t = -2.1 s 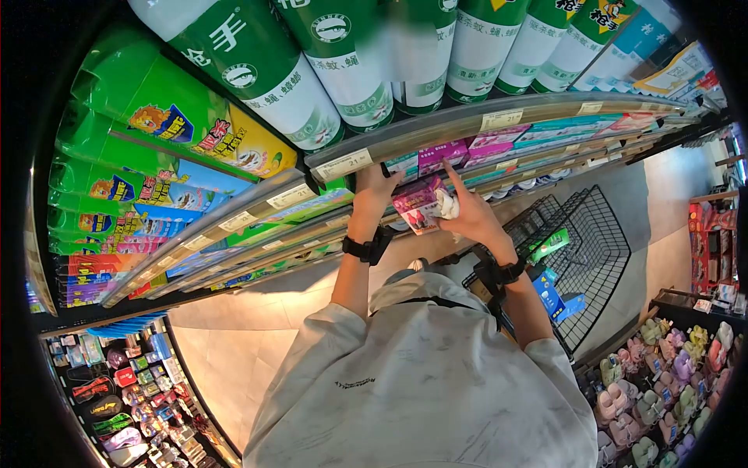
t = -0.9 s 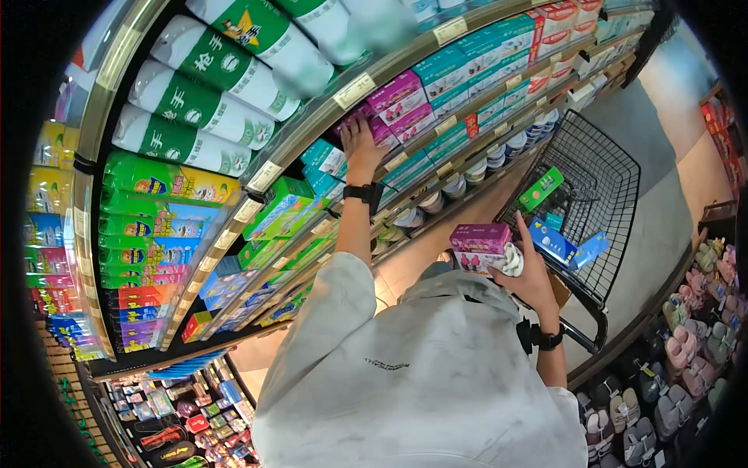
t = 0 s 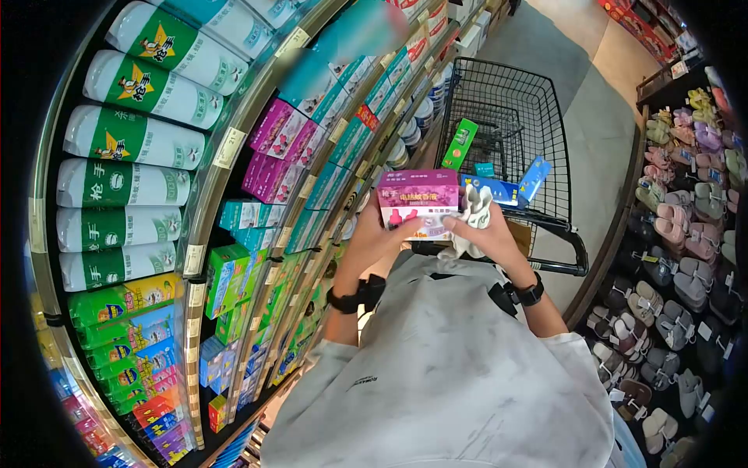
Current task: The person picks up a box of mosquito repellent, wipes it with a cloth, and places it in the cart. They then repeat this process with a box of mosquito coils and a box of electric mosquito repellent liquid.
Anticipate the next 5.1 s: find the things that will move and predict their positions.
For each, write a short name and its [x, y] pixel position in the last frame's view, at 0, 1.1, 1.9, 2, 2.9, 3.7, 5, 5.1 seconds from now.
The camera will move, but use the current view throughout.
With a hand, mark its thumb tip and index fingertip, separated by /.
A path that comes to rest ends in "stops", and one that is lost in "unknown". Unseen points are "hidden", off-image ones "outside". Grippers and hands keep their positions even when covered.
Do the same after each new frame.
magenta mosquito repellent box: [418, 204] [427, 181] [268, 199] [262, 199] [246, 181] [246, 185] [252, 177] [252, 177]
white cloth: [470, 218] [472, 203] [442, 219] [440, 221] [437, 225] [429, 228] [421, 230] [423, 230]
left hand: [418, 223]/[396, 177] [411, 188]/[405, 165] [282, 215]/[249, 209] [275, 212]/[243, 210] [259, 192]/[228, 193] [247, 198]/[223, 198] [231, 202]/[221, 205] [225, 216]/[219, 215]
right hand: [448, 224]/[449, 196] [480, 185]/[468, 174] [448, 208]/[444, 197] [445, 211]/[440, 200] [443, 215]/[437, 203] [433, 218]/[428, 207] [422, 220]/[420, 206] [423, 220]/[422, 205]

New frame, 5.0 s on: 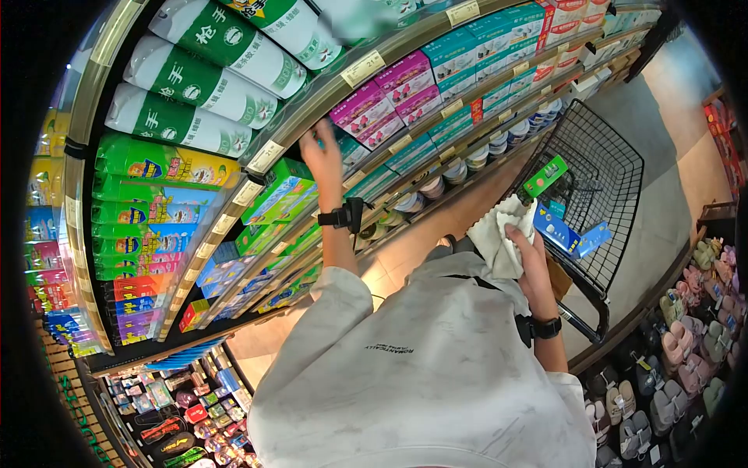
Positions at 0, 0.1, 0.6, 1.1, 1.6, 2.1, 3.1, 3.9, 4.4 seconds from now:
small teal box: hidden hidden hidden hidden hidden [306, 138] [324, 166] [324, 138] [326, 138]
left hand: [330, 122]/[316, 119] [311, 133]/[305, 129] [330, 115]/[317, 109] [328, 105]/[314, 98] [325, 104]/[310, 99] [310, 123]/[294, 118] [335, 175]/[308, 164] [322, 144]/[309, 129] [328, 145]/[303, 134]

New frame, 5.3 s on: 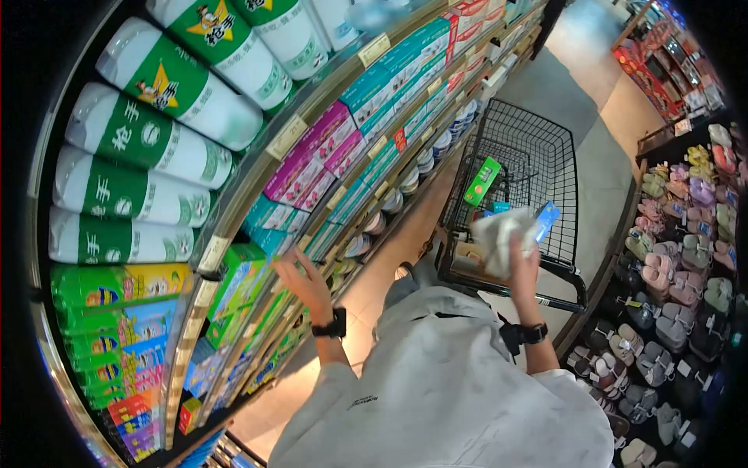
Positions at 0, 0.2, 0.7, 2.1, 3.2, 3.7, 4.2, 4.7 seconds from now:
white cloth: [504, 239] [555, 249] [534, 268] [569, 193] [561, 127] [565, 131] [596, 122] [597, 139]
teal and white repellent liquid box: [401, 62] [401, 62] [401, 62] [425, 55] [552, 112] [556, 121] [579, 120] [588, 108]
black shopping cart: [517, 191] [517, 191] [519, 186] [558, 140] [563, 133] stops
left hand: [301, 251]/[294, 249] [378, 253]/[374, 239] [449, 279]/[465, 258] [423, 67]/[415, 46] [548, 113]/[554, 100] [552, 119]/[561, 111] [579, 115]/[567, 85] [577, 108]/[553, 89]
right hand: [516, 236]/[513, 230] [551, 255]/[559, 240] [530, 276]/[538, 268] [570, 201]/[575, 195] [553, 133]/[550, 128] [562, 135]/[558, 132] [587, 123]/[587, 123] [581, 131]/[590, 120]

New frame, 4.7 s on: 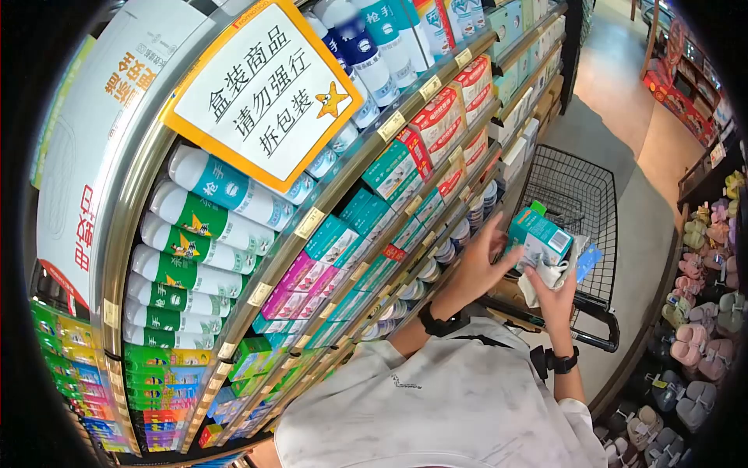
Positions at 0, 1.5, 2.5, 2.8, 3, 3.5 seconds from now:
white cloth: [552, 275] [564, 286] [558, 264] [552, 294] [563, 296] [562, 300]
teal and white repellent liquid box: [539, 241] [517, 273] [512, 270] [529, 271] [530, 274] [493, 274]
left hand: [518, 248]/[502, 219] [508, 274]/[519, 233] [511, 234]/[528, 221] [526, 242]/[524, 218] [532, 271]/[531, 240] [513, 264]/[505, 237]
right hand: [529, 271]/[549, 249] [539, 307]/[550, 266] [530, 288]/[545, 255] [530, 287]/[537, 268] [563, 271]/[553, 262] [553, 309]/[557, 295]

